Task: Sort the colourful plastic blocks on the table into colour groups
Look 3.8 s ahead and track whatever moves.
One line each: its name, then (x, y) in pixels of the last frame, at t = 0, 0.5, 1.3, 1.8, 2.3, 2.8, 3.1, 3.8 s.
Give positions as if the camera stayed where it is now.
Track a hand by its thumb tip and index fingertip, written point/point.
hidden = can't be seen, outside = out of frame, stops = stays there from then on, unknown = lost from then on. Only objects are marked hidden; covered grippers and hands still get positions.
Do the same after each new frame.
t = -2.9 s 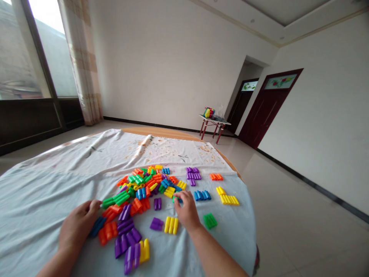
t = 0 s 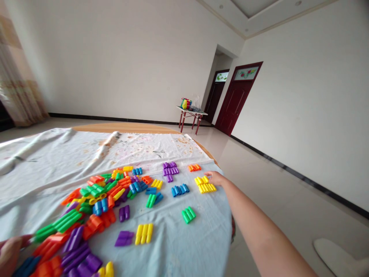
green three-tube block: (69, 221) (69, 221) (69, 221) hidden hidden hidden hidden (117, 218)
right hand: (208, 183)/(203, 176) (196, 178)/(191, 176) (132, 216)/(123, 215) (56, 270)/(60, 243) (111, 242)/(108, 228) (128, 227)/(125, 214) (89, 246)/(85, 228) (122, 219)/(115, 217)

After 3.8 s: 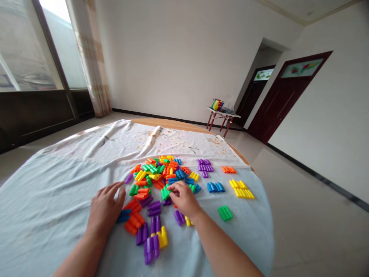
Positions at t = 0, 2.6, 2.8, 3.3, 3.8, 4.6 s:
green three-tube block: (166, 192) (224, 211) (234, 212) stops
left hand: (125, 190)/(126, 184) (124, 188)/(128, 188) (124, 189)/(128, 188) (125, 189)/(130, 190) (124, 189)/(130, 189) (134, 187)/(135, 182)
right hand: (172, 194)/(167, 191) (218, 207)/(213, 203) (194, 209)/(191, 211) (182, 190)/(178, 186) (147, 178)/(147, 166) (176, 199)/(170, 194)

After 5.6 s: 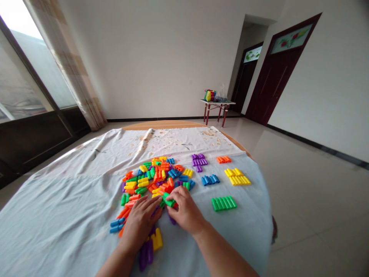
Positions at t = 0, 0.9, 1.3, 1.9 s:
green three-tube block: (168, 200) (161, 205) (159, 205) (159, 202)
orange tube block: (175, 205) (173, 199) (177, 196) (175, 204)
left hand: (161, 212)/(163, 200) (157, 211)/(160, 201) (153, 214)/(158, 201) (154, 213)/(155, 193)
right hand: (170, 207)/(166, 201) (167, 203)/(163, 194) (173, 196)/(170, 191) (163, 209)/(162, 197)

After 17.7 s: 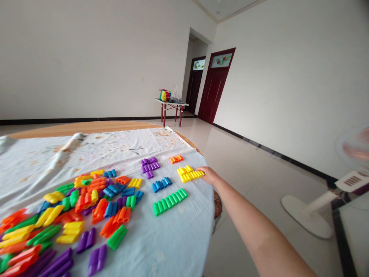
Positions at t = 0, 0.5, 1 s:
right hand: (204, 176)/(196, 172) (204, 176)/(197, 170) (175, 182)/(169, 177)

